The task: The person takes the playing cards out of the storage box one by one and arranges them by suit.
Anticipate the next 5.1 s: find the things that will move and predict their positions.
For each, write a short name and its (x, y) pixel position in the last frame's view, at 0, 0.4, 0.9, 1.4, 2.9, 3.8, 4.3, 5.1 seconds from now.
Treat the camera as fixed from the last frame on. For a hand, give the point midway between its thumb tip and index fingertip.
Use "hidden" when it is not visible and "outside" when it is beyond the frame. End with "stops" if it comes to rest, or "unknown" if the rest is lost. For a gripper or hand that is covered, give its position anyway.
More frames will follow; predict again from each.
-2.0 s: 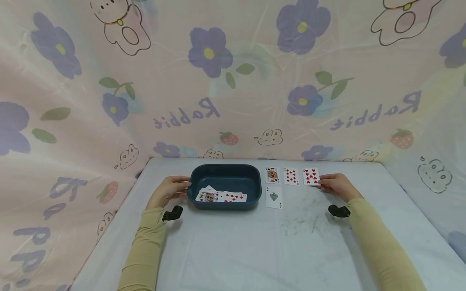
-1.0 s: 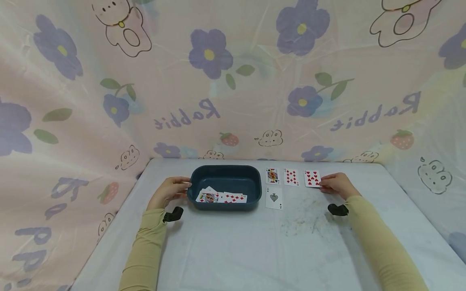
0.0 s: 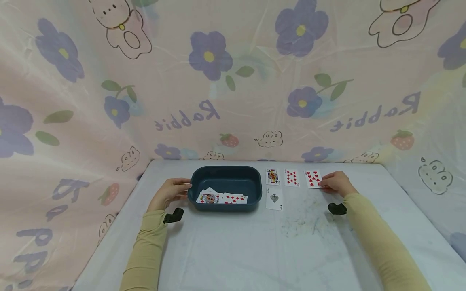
ten of diamonds card: (235, 199) (235, 199) (235, 199) (235, 199) (235, 199) (237, 198) (226, 190) (225, 174)
right hand: (325, 183) (325, 184) (308, 164) (252, 159) (228, 191) (233, 195) (233, 186) (237, 175)

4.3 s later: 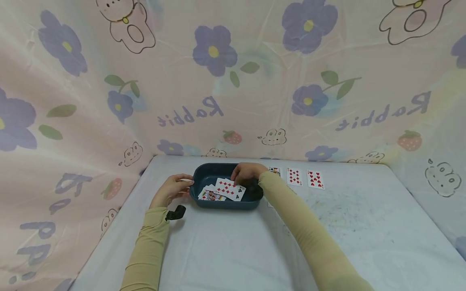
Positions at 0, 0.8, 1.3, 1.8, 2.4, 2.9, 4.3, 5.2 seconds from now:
ten of diamonds card: (228, 188) (228, 172) (242, 167) (267, 171) (297, 188) (306, 199) (300, 198) (300, 198)
right hand: (235, 184) (239, 173) (253, 173) (279, 179) (310, 197) (317, 207) (314, 208) (265, 172)

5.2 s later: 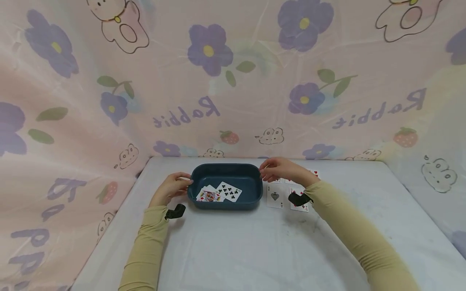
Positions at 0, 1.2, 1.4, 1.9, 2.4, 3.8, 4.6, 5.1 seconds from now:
nine of clubs card: (229, 192) (224, 194) (217, 194) (211, 194) (210, 194) (225, 188) (242, 167) (272, 165)
right hand: (263, 172) (223, 181) (217, 183) (215, 186) (217, 191) (236, 185) (255, 167) (286, 167)

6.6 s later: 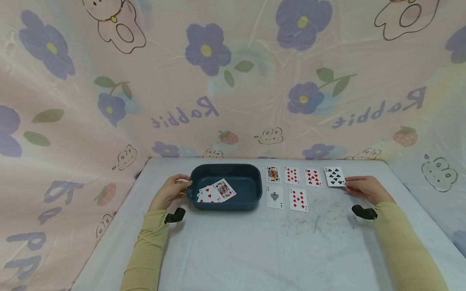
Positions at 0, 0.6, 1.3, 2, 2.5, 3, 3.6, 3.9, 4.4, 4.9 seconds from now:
queen of diamonds card: (224, 189) (224, 189) (224, 189) (224, 189) (224, 189) (224, 189) (224, 189) (224, 189) (220, 193) (211, 197)
right hand: (348, 183) (349, 183) (352, 185) (354, 184) (347, 174) (294, 158) (242, 165) (235, 173) (221, 179) (214, 185)

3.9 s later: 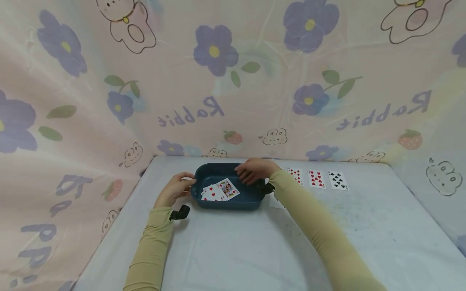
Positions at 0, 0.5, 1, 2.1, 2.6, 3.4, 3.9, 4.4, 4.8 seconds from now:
queen of diamonds card: (227, 189) (223, 192) (215, 196) (216, 192) (221, 180) (258, 181) (290, 198) (304, 214) (307, 228)
right hand: (239, 172) (226, 178) (219, 184) (224, 190) (231, 180) (270, 183) (302, 202) (317, 220) (320, 233)

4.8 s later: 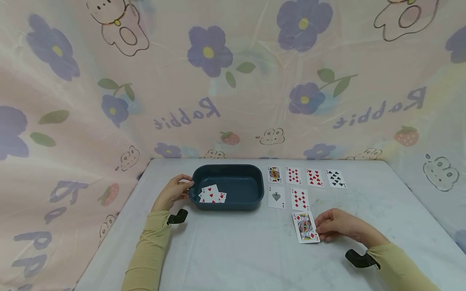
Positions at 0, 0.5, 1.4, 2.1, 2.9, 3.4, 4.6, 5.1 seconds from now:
right hand: (319, 232) (319, 234) (321, 235) (300, 213) (241, 174) (222, 179) (213, 192) (223, 186)

